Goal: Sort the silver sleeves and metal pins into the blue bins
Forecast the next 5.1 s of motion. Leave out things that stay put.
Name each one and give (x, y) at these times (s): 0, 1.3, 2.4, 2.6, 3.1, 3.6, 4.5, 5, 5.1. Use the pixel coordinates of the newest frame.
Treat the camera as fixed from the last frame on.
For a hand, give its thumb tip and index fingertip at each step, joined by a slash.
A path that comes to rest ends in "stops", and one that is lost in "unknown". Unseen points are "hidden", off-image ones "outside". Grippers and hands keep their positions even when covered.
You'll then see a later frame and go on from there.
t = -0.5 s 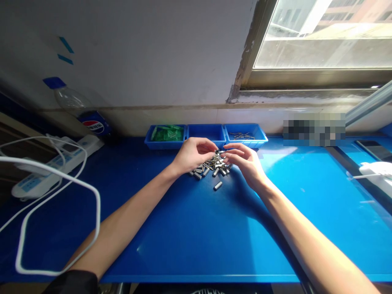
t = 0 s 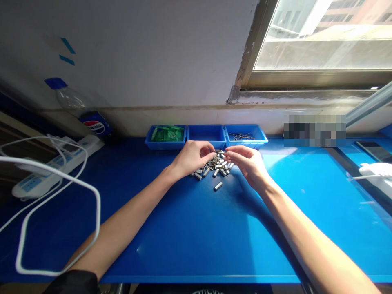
left hand: (216, 155)/(215, 155) (218, 152)/(214, 145) (204, 162)/(211, 162) (207, 162)/(212, 164) (215, 152)/(214, 150) (216, 153)/(214, 150) (210, 164)/(212, 167) (205, 169)/(210, 170) (205, 168)/(210, 170)
right hand: (225, 152)/(227, 150) (222, 157)/(222, 149) (233, 148)/(235, 142) (233, 148)/(234, 142) (224, 156)/(223, 152) (222, 156)/(224, 153) (234, 148)/(236, 142) stops

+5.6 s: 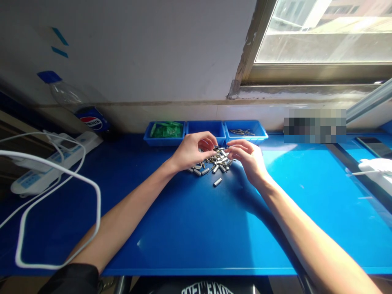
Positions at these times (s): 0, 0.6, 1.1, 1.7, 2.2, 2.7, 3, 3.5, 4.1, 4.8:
thin metal pin: hidden hidden hidden hidden (217, 146) (229, 146) hidden hidden hidden hidden
left hand: (219, 154)/(216, 148) (221, 155)/(215, 148) (202, 162)/(207, 163) (207, 150)/(213, 150) (216, 148)/(214, 144) (209, 153)/(212, 152) (204, 158)/(209, 159) (207, 151)/(214, 152) (216, 152)/(220, 145) (205, 159)/(214, 153)
right hand: (228, 148)/(228, 146) (220, 152)/(221, 151) (234, 142)/(239, 133) (233, 144)/(235, 138) (220, 153)/(221, 149) (230, 143)/(232, 141) (236, 142)/(240, 132) (233, 144)/(234, 139) (220, 152)/(220, 151) (234, 143)/(238, 136)

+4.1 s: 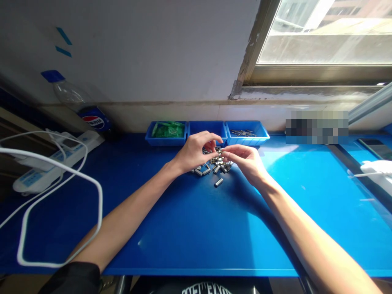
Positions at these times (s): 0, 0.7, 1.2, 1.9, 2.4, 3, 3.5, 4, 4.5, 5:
thin metal pin: hidden hidden hidden hidden hidden (216, 150) (219, 150) (236, 141) hidden hidden
left hand: (217, 153)/(221, 145) (206, 159)/(216, 154) (208, 154)/(216, 152) (215, 150)/(218, 148) (207, 161)/(212, 156) (212, 152)/(215, 152) (220, 153)/(214, 150) (211, 160)/(212, 156) (205, 160)/(211, 157) (205, 158)/(211, 152)
right hand: (221, 153)/(222, 152) (236, 144)/(239, 137) (235, 146)/(235, 143) (223, 153)/(223, 148) (240, 142)/(245, 131) (233, 146)/(234, 142) (221, 154)/(223, 150) (238, 142)/(238, 139) (238, 145)/(239, 138) (236, 146)/(237, 141)

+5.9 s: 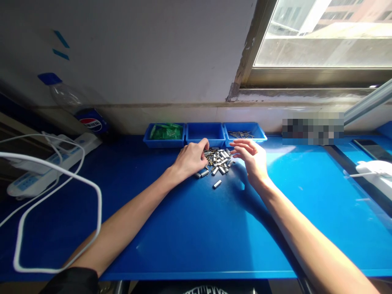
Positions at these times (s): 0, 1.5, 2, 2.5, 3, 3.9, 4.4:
thin metal pin: hidden (212, 148) (219, 151) hidden hidden hidden hidden
left hand: (201, 159)/(208, 152) (209, 151)/(214, 149) (217, 155)/(217, 146) (216, 165)/(215, 168) (222, 168)/(224, 172) (219, 151)/(222, 148) (223, 151)/(217, 149)
right hand: (234, 147)/(234, 144) (229, 149)/(229, 147) (221, 152)/(220, 153) (235, 144)/(236, 137) (235, 144)/(236, 140) (225, 153)/(225, 151) (223, 150)/(224, 152)

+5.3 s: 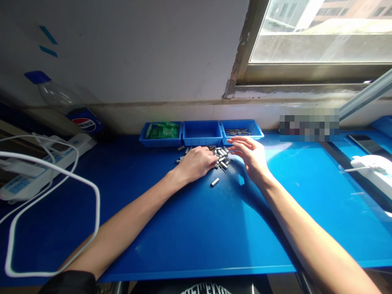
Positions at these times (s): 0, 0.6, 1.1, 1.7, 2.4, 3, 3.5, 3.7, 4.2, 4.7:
thin metal pin: hidden hidden hidden hidden hidden (202, 148) (215, 151) (226, 143) hidden hidden
left hand: (215, 164)/(212, 167) (219, 167)/(221, 166) (216, 154)/(217, 154) (213, 154)/(212, 152) (199, 159)/(201, 163) (200, 150)/(199, 153) (207, 156)/(207, 158) (202, 158)/(205, 158) (199, 159)/(200, 162) (205, 147)/(203, 151)
right hand: (232, 143)/(231, 141) (230, 146)/(229, 144) (225, 149)/(225, 145) (222, 150)/(223, 150) (234, 143)/(235, 141) (224, 149)/(224, 144) (217, 155)/(216, 153) (227, 144)/(228, 142) (234, 142)/(236, 134) (223, 149)/(224, 144)

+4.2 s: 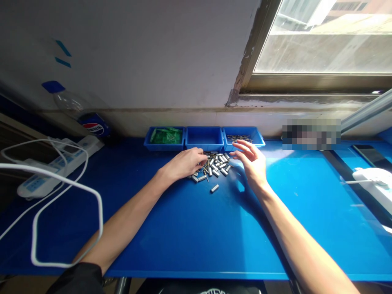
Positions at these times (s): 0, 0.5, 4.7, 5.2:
left hand: (201, 165)/(201, 168) (206, 155)/(205, 158) unknown
right hand: (235, 151)/(237, 143) (224, 158)/(225, 152) (217, 169)/(213, 171) (217, 169)/(213, 171)

